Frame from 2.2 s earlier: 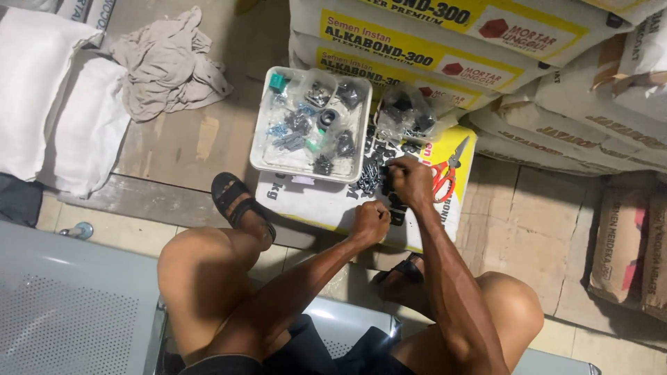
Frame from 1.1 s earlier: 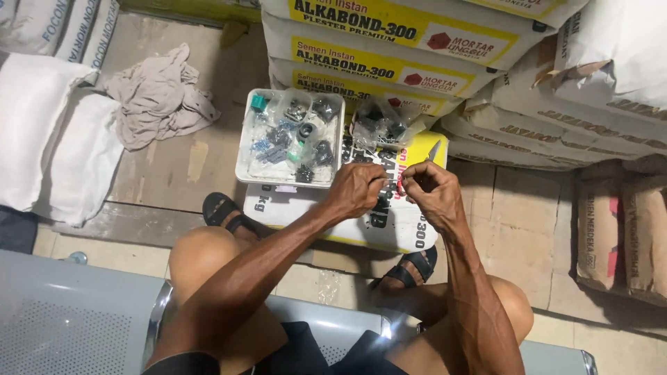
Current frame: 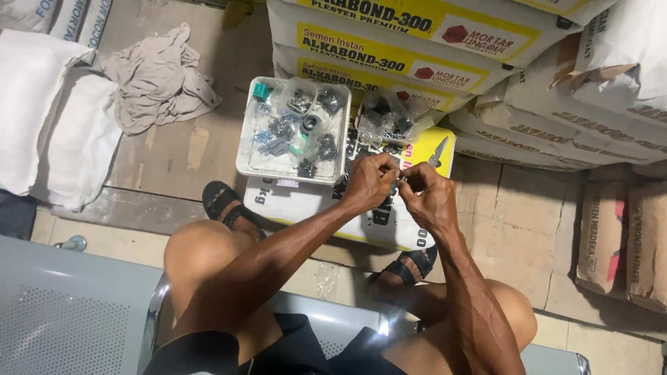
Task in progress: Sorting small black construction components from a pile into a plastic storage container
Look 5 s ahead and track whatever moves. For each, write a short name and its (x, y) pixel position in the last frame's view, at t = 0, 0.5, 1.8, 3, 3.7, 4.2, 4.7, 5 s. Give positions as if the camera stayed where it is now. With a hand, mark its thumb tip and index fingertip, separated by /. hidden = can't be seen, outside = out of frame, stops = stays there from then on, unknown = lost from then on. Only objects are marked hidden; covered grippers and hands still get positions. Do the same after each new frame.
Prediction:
small black plastic clip: (400, 175) (400, 204) hidden hidden hidden hidden hidden hidden
small black plastic clip: hidden hidden (385, 152) (404, 160) (393, 176) (396, 173) (407, 190) hidden
left hand: (396, 171)/(398, 171) (380, 175)/(381, 181) (371, 230)/(363, 228) (398, 158)/(394, 159) (391, 172)/(387, 175) (392, 173)/(394, 171) (372, 161)/(375, 163) (369, 187)/(372, 187)
right hand: (401, 184)/(402, 176) (401, 214)/(401, 208) (382, 156)/(383, 155) (400, 167)/(405, 159) (395, 181)/(395, 176) (395, 179)/(399, 176) (402, 196)/(410, 192) (389, 189)/(390, 184)

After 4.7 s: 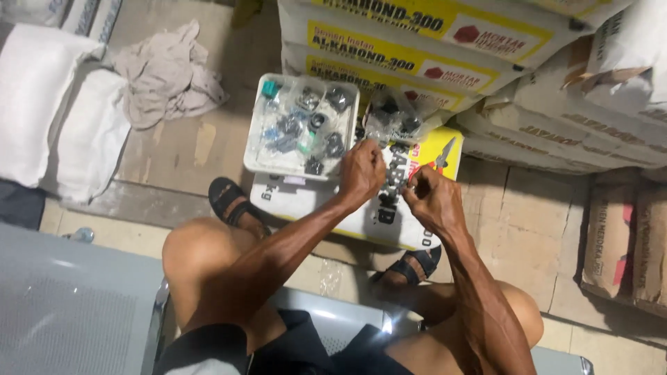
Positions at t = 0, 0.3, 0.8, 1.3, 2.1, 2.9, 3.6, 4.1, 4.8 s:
small black plastic clip: hidden hidden hidden (381, 179) (395, 164) (424, 165) (416, 169) (404, 184) (396, 171)
left hand: (375, 156)/(378, 159) (372, 183)/(375, 184) (368, 204)/(371, 204) (365, 210)/(371, 222) (371, 206)/(369, 210) (377, 198)/(375, 202) (379, 189)/(382, 190) (385, 176)/(385, 171) (386, 165)/(391, 162)
right hand: (405, 192)/(413, 188) (392, 185)/(393, 181) (372, 176)/(370, 173) (378, 188)/(376, 182) (399, 172)/(398, 172) (426, 165)/(425, 157) (418, 170)/(418, 164) (413, 187)/(410, 174) (404, 186)/(400, 174)

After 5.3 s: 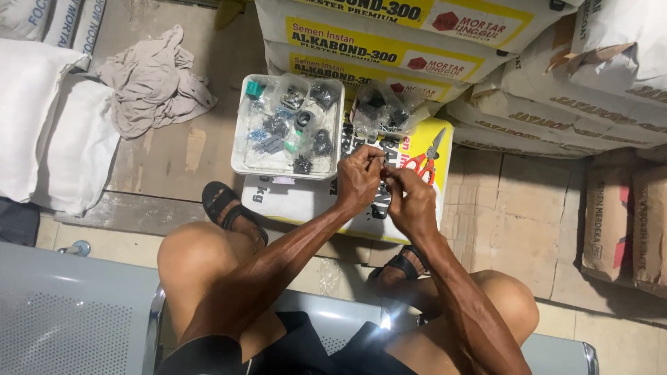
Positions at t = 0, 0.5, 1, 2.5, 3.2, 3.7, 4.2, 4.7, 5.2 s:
small black plastic clip: (385, 169) (386, 164) (399, 160) hidden hidden hidden hidden hidden hidden
small silver nail: hidden hidden hidden (404, 168) (405, 160) (402, 169) (405, 168) (394, 178) (390, 177)
left hand: (376, 160)/(383, 157) (382, 157)/(381, 153) (390, 157)/(397, 155) (377, 186)/(377, 186) (374, 188)/(378, 187) (374, 191)/(377, 191) (371, 200)/(375, 190) (379, 176)/(380, 173) (380, 169)/(379, 166)
right hand: (390, 179)/(385, 175) (394, 174)/(388, 166) (400, 166)/(403, 157) (406, 170)/(403, 174) (395, 160)/(404, 168) (405, 167)/(407, 175) (405, 165)/(409, 174) (397, 181)/(401, 187) (390, 177)/(392, 185)

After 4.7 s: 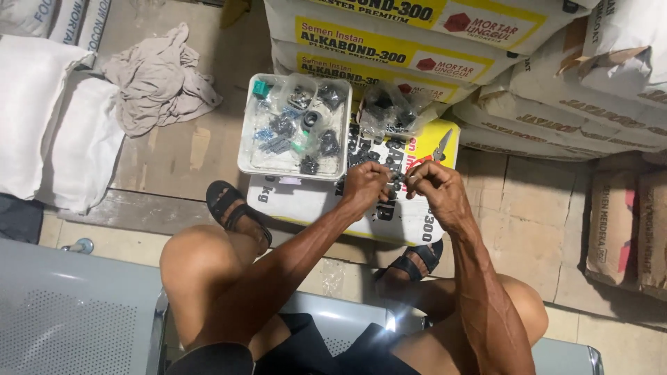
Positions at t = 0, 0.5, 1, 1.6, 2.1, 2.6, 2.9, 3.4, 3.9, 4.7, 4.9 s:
small black plastic clip: (394, 177) (395, 177) (399, 164) (403, 167) (385, 172) hidden hidden hidden hidden hidden hidden
small black plastic clip: hidden hidden hidden hidden hidden (375, 174) (369, 180) (357, 147) (373, 151) (386, 161) (387, 164)
left hand: (387, 176)/(388, 172) (388, 168)/(387, 166) (392, 165)/(394, 165) (389, 168)/(392, 171) (370, 204)/(369, 208) (374, 180)/(372, 173) (376, 179)/(377, 179) (369, 141)/(367, 139) (377, 148)/(376, 147) (380, 156)/(384, 153) (380, 163)/(385, 163)
right hand: (407, 181)/(410, 187) (399, 177)/(401, 184) (401, 170)/(404, 178) (408, 173)/(405, 167) (386, 178)/(385, 175) (383, 175)/(384, 181) (384, 168)/(377, 172) (376, 183)/(376, 178) (397, 166)/(392, 157) (397, 168)/(392, 160) (394, 167)/(396, 155)

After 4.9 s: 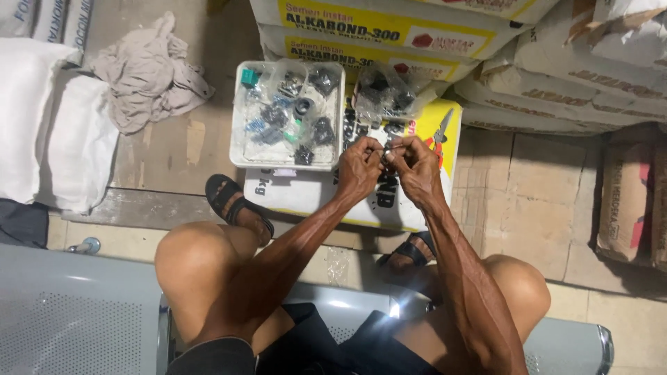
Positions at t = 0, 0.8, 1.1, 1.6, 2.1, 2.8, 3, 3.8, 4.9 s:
small black plastic clip: (384, 151) (400, 153) hidden hidden hidden hidden hidden hidden hidden
small black plastic clip: hidden hidden hidden (373, 170) (381, 164) (385, 157) (387, 159) (403, 154) hidden
left hand: (376, 150)/(381, 150) (382, 178)/(386, 183) (381, 204)/(377, 208) (371, 184)/(374, 177) (381, 165)/(385, 164) (378, 153)/(376, 150) (379, 156)/(382, 154) (378, 176)/(380, 180) (372, 170)/(369, 160)
right hand: (391, 155)/(392, 141) (401, 155)/(403, 154) (380, 168)/(381, 163) (401, 161)/(402, 160) (402, 167)/(401, 154) (397, 167)/(391, 160) (397, 167)/(391, 161) (401, 158)/(402, 156) (380, 160)/(377, 161)

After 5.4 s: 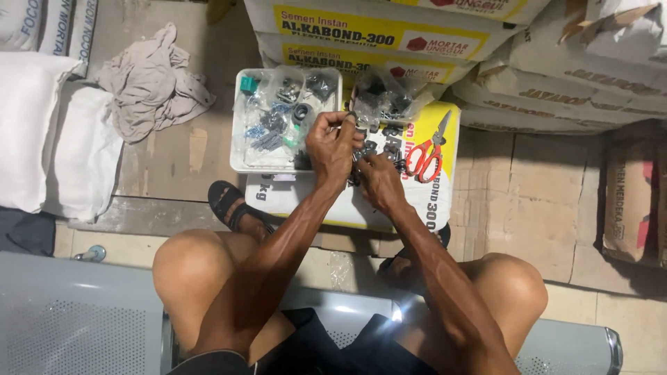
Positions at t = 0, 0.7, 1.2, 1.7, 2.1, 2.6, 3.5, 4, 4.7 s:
small black plastic clip: (351, 118) (362, 135) (375, 141) (377, 147) (393, 155) (381, 158) hidden hidden hidden
left hand: (350, 117)/(350, 116) (367, 136)/(368, 134) (372, 143)/(372, 137) (370, 147)/(376, 143) (384, 154)/(396, 152) (357, 136)/(363, 134) (356, 133)/(364, 130) (361, 138)/(367, 136) (375, 186)/(375, 184)
right hand: (362, 173)/(359, 170) (373, 173)/(371, 173) (390, 163)/(385, 156) (388, 162)/(383, 157) (393, 159)/(396, 145) (380, 165)/(383, 158) (362, 187)/(360, 180) (364, 170)/(364, 176) (411, 151)/(420, 144)

